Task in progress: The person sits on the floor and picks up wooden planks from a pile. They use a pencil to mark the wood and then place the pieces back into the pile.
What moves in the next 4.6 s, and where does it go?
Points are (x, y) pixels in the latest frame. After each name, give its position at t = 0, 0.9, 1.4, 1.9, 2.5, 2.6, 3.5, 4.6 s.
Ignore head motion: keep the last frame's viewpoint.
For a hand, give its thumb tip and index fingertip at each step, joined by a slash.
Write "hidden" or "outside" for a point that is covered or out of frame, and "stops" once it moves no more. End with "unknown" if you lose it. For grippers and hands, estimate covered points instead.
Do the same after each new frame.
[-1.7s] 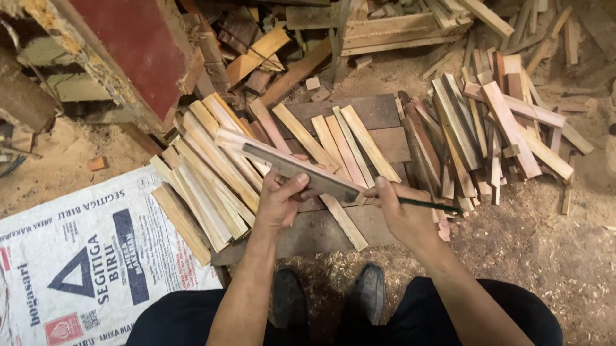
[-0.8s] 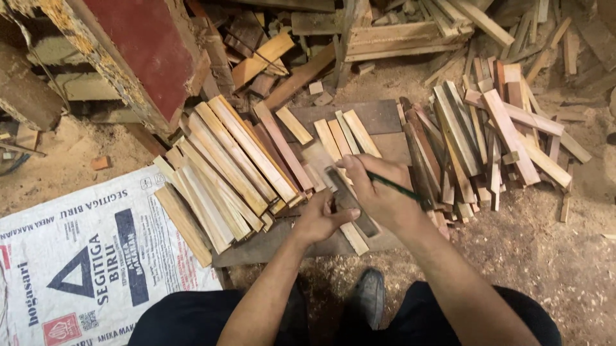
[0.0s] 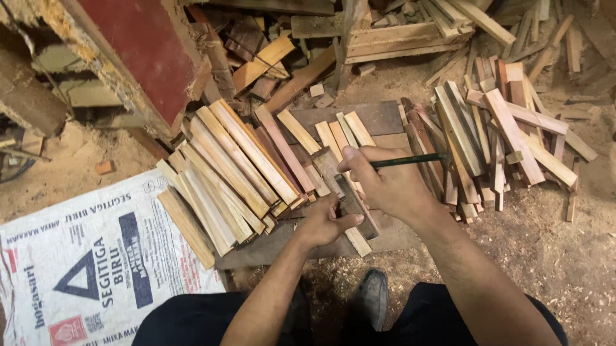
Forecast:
dark green pencil: (400, 161) (408, 206) (377, 202) (307, 181) (303, 178) (308, 187) (322, 166) (379, 183)
dark flat template strip: (356, 205) (315, 185) (297, 201) (248, 195) (259, 168) (283, 155) (320, 157) (372, 156)
pale pink wooden plank: (339, 185) (303, 174) (325, 172) (266, 158) (248, 146) stops
yellowish wooden plank: (309, 142) (309, 142) (309, 142) (309, 142) (309, 142) (309, 142) (309, 142) (280, 145)
left hand: (367, 219)/(344, 217) (326, 192)/(324, 173) (300, 179)/(293, 171) (236, 170)/(233, 171) (254, 168)/(241, 155) (282, 167)/(274, 152) (270, 167)/(264, 158) (317, 177)/(314, 167)
right hand: (349, 154)/(348, 176) (372, 188)/(364, 198) (343, 197)/(342, 192) (288, 180)/(289, 172) (277, 170)/(278, 158) (292, 186)/(294, 166) (323, 177)/(335, 170) (373, 176)/(385, 172)

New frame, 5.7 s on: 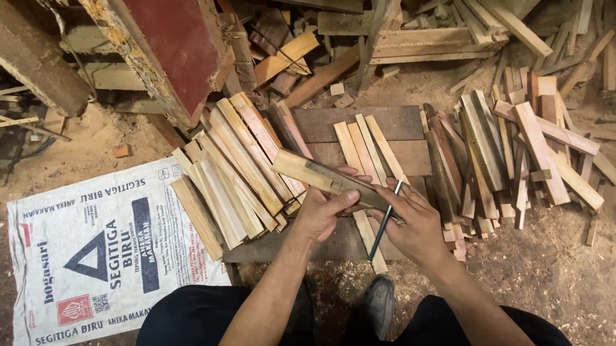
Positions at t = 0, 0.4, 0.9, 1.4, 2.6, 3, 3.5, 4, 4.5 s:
dark green pencil: (385, 220) (388, 224) (428, 215) (427, 216) (413, 197) (407, 199) (375, 222) (349, 179) (352, 186)
dark flat template strip: (346, 186) (349, 187) (351, 190) (344, 192) (363, 208) (341, 194) (328, 181) (308, 171) (312, 162)
yellowish wooden plank: (329, 179) (332, 178) (336, 180) (330, 180) (350, 196) (329, 183) (325, 168) (326, 148) (309, 141)
left hand: (358, 195)/(355, 171) (364, 200)/(360, 175) (364, 211)/(359, 186) (361, 207)/(357, 184) (365, 222)/(368, 203) (361, 219)/(359, 198) (342, 181)/(325, 181) (302, 166)/(293, 158) (310, 166)/(303, 159)
right hand: (371, 209)/(378, 192) (371, 211)/(379, 196) (385, 194)/(369, 179) (380, 195)/(368, 199) (368, 176)/(359, 182) (360, 185)/(347, 187) (348, 203)/(353, 196) (342, 169)/(341, 164) (334, 174)/(334, 174)

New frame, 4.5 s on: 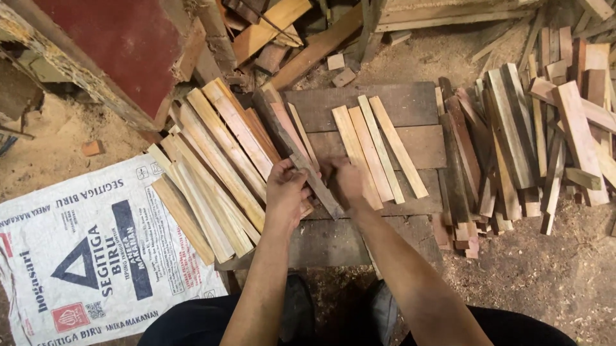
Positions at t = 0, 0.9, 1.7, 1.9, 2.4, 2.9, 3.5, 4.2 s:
dark green pencil: (355, 179) (361, 192) (417, 229) (440, 230) (396, 255) (407, 265) (405, 270) (447, 267)
dark flat template strip: (306, 165) (320, 178) (370, 184) (396, 197) (349, 212) (344, 214) (346, 214) (342, 218)
yellowish wooden plank: (356, 154) (356, 148) (350, 229) (352, 238) (323, 273) (317, 285) (320, 284) (323, 279)
left hand: (304, 171)/(295, 161) (314, 173)/(306, 164) (355, 184)/(360, 169) (360, 195)/(361, 181) (373, 223)/(360, 190) (380, 240)/(371, 201) (380, 236)/(369, 203) (377, 246)/(373, 214)
right hand: (334, 165)/(334, 165) (373, 182)/(377, 173) (378, 211)/(381, 203) (406, 202)/(401, 194) (373, 230)/(382, 212) (376, 237)/(384, 224) (374, 240)/(385, 228) (393, 234)/(371, 236)

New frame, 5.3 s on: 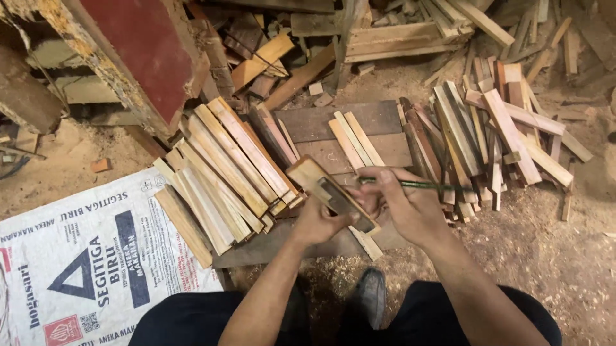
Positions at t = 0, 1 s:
dark green pencil: (406, 184) (390, 192)
dark flat template strip: (346, 205) (317, 184)
yellowish wooden plank: (330, 192) (300, 171)
left hand: (352, 219)/(350, 198) (340, 194)/(335, 166)
right hand: (381, 175)/(361, 172) (366, 184)/(353, 190)

